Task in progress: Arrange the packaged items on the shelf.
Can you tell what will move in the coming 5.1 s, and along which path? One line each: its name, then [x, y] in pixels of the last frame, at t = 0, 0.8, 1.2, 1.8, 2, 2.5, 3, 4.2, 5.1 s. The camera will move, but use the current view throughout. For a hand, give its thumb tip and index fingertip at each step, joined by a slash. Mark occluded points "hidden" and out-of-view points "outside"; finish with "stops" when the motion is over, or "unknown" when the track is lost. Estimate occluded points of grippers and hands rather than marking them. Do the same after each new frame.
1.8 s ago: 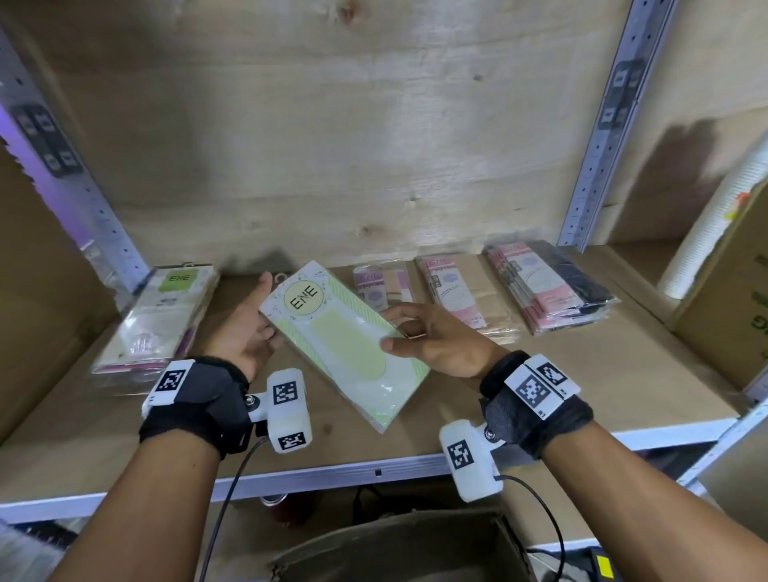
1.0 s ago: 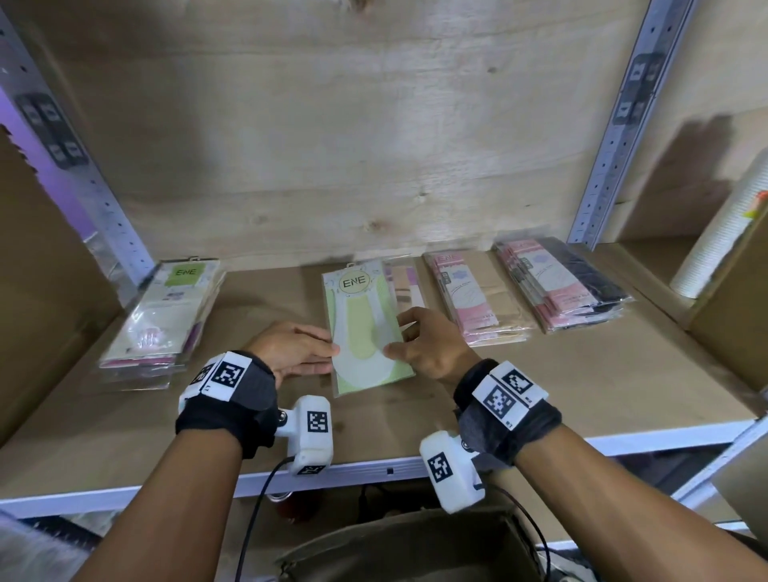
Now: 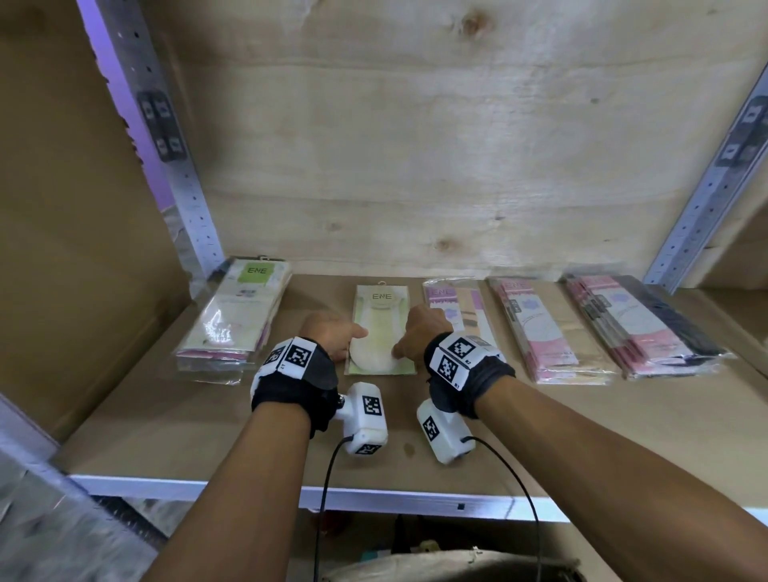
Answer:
green ENE packet with pink socks: [236, 306] [236, 306] [234, 306] [271, 322] [280, 310] [371, 330] [392, 362] [384, 321] [377, 332]
left hand: [366, 333]/[357, 334] [231, 296]/[227, 287] [223, 324]/[212, 323] [249, 295]/[243, 314] [276, 266]/[281, 291] [350, 305]/[349, 295] [337, 285]/[338, 292] [363, 336]/[354, 335] [349, 348]/[356, 343]
right hand: [397, 351]/[410, 334] [334, 320]/[335, 316] [265, 330]/[262, 325] [300, 331]/[297, 325] [325, 332]/[317, 317] [406, 326]/[415, 316] [427, 375]/[421, 353] [394, 350]/[411, 338] [389, 358]/[411, 329]

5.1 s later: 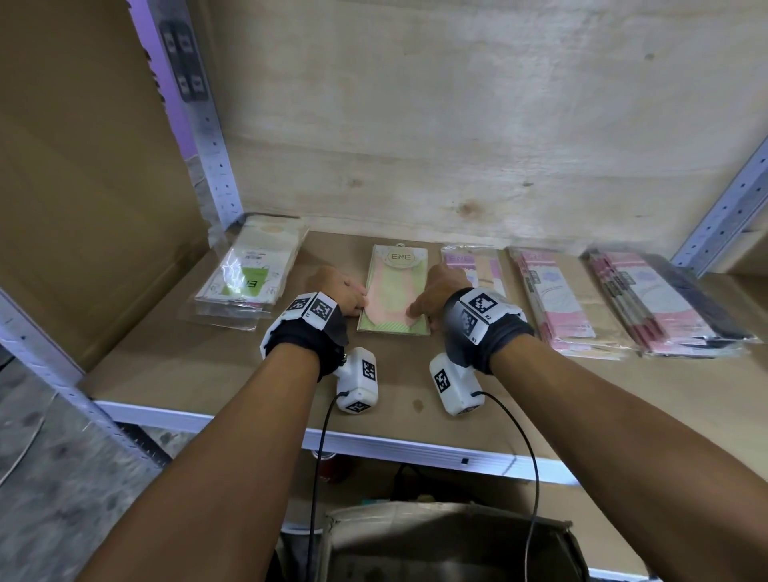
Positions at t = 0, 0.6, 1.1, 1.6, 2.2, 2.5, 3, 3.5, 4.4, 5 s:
green ENE packet with peach socks: [253, 262] [253, 262] [250, 262] [265, 270] [373, 237] [411, 254] [423, 305] [439, 303] [447, 284] [449, 274]
left hand: [364, 305]/[371, 301] [289, 241]/[298, 240] [220, 283]/[229, 274] [232, 308]/[234, 269] [368, 220]/[332, 246] [388, 224]/[392, 246] [369, 223]/[369, 243] [378, 230]/[379, 267] [411, 255]/[410, 278] [395, 252]/[398, 287]
right hand: [403, 318]/[426, 292] [383, 259]/[391, 261] [263, 290]/[270, 293] [304, 287]/[305, 275] [431, 209]/[423, 233] [443, 293]/[437, 293] [475, 315]/[463, 319] [486, 307]/[480, 310] [473, 300]/[478, 293] [466, 288]/[467, 293]

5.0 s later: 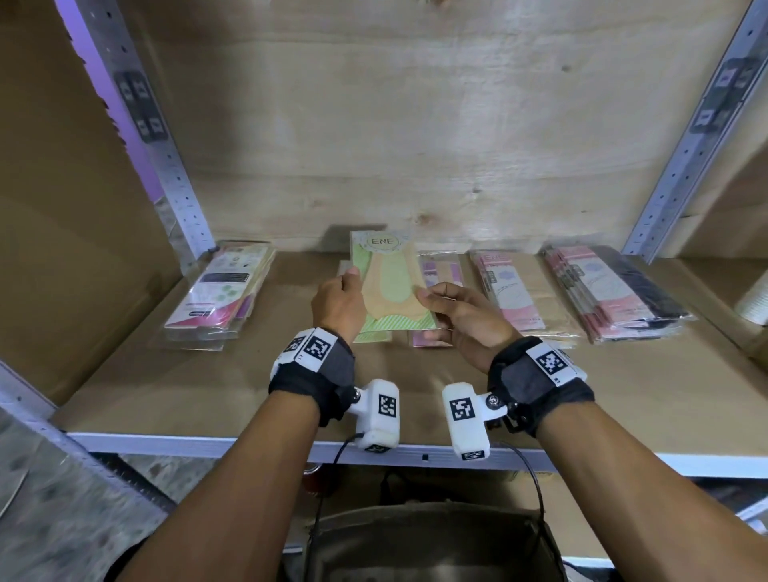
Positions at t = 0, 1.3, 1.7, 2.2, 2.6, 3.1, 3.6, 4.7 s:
green ENE packet with peach socks: [391, 281] [356, 294] stops
beige stocking packet with pink label: [220, 286] [220, 286] [220, 286] [220, 286] [220, 286] [215, 282] [238, 297] [334, 270]
left hand: [350, 265]/[357, 298] [337, 308]/[331, 307] [341, 314]/[330, 313] [342, 313]/[329, 314] [227, 276]/[220, 273] [230, 311]/[216, 306] [208, 332]/[209, 302] [312, 259]/[314, 262]
right hand: [415, 293]/[418, 298] [373, 304]/[396, 304] [369, 315]/[392, 307] [372, 314]/[393, 307] [356, 277]/[369, 269] [245, 303]/[242, 310] [283, 318]/[280, 303] [365, 300]/[357, 287]

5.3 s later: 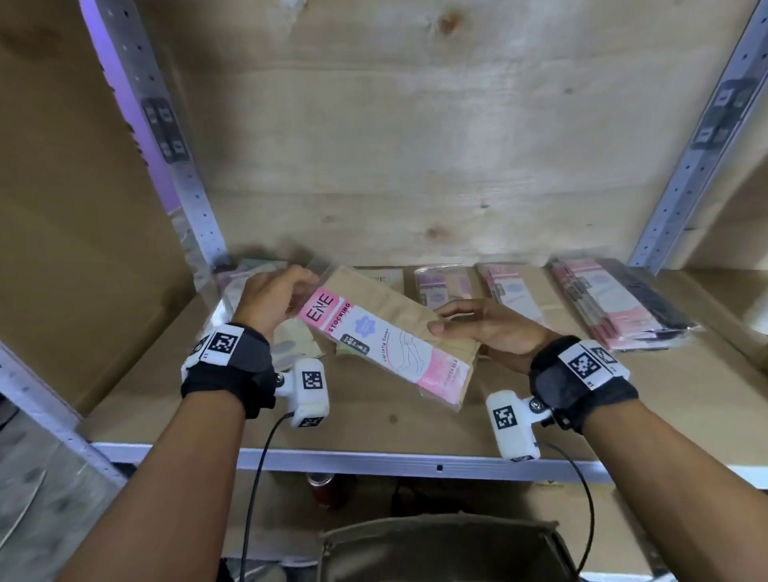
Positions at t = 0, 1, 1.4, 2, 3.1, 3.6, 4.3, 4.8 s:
beige stocking packet with pink label: [388, 335] [394, 319] [392, 318] [398, 319] [411, 282] [413, 286] [377, 280] [363, 304]
left hand: [309, 273]/[317, 283] [321, 291]/[327, 299] [336, 313]/[342, 311] [309, 276]/[324, 296] [369, 271]/[382, 300] [380, 281]/[383, 314] [352, 310]/[347, 308] [347, 328]/[343, 322]
right hand: [432, 329]/[427, 323] [464, 313]/[450, 305] [459, 313]/[444, 309] [461, 310]/[448, 305] [432, 304]/[421, 307] [435, 307]/[425, 312] [403, 313]/[410, 308] [395, 333]/[404, 323]

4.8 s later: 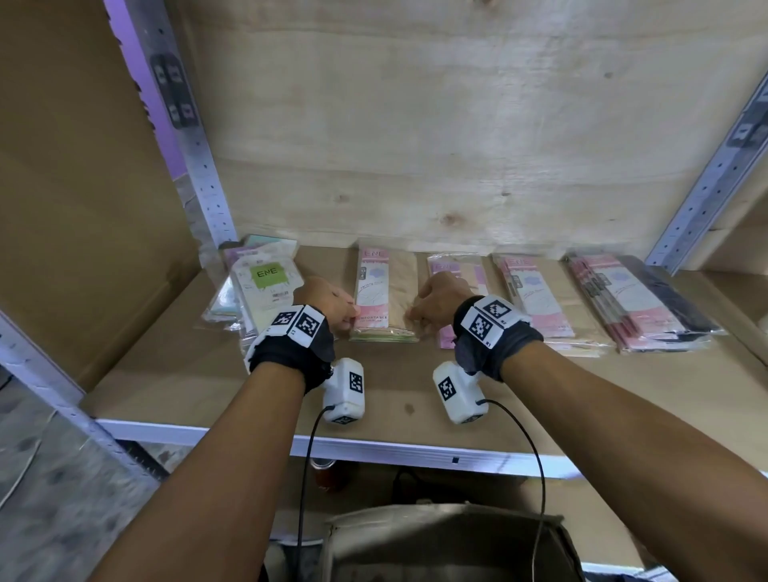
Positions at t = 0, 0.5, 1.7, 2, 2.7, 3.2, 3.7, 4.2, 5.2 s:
beige stocking packet with pink label: [386, 289] [387, 290] [385, 290] [401, 268] [551, 282] [554, 294] stops
green ENE packet with grey socks: [270, 294] [270, 294] [270, 294] [270, 294] [270, 294] [270, 294] [270, 294] [270, 294] [311, 270]
left hand: [362, 313]/[356, 307] [362, 318]/[357, 310] [361, 313]/[357, 314] [376, 296]/[375, 295] [536, 315]/[520, 296] [541, 325]/[525, 306] [539, 309]/[517, 294] [310, 264]/[306, 268] [263, 204]/[271, 240]
right hand: [410, 320]/[419, 311] [414, 323]/[419, 316] [398, 310]/[418, 285] [415, 286]/[431, 265] [578, 316]/[582, 299] [592, 327]/[588, 306] [592, 317]/[589, 301] [431, 296]/[423, 293] [315, 268]/[313, 252]

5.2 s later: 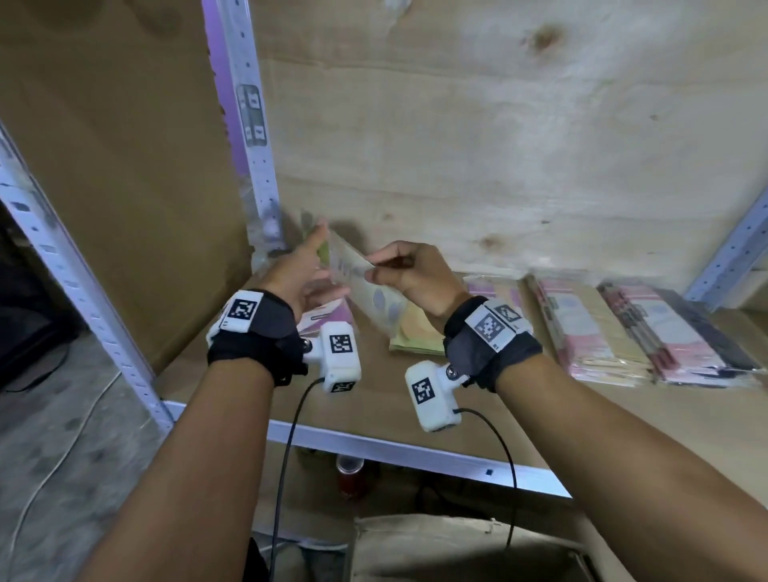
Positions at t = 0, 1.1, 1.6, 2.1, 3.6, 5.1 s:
green ENE packet with grey socks: [361, 281] [480, 364] [486, 354] [474, 317] [428, 306] [419, 294]
white and purple hosiery packet: [322, 312] [322, 312] [322, 312] [322, 312] [322, 312] [317, 293]
left hand: [329, 219]/[328, 251] [417, 283]/[418, 304] [432, 279]/[418, 312] [422, 269]/[428, 309] [398, 318]/[404, 314] [289, 316]/[291, 288]
right hand: [369, 279]/[369, 265] [518, 345]/[509, 340] [526, 346]/[519, 337] [508, 322]/[506, 323] [432, 329]/[457, 320] [355, 293]/[348, 282]

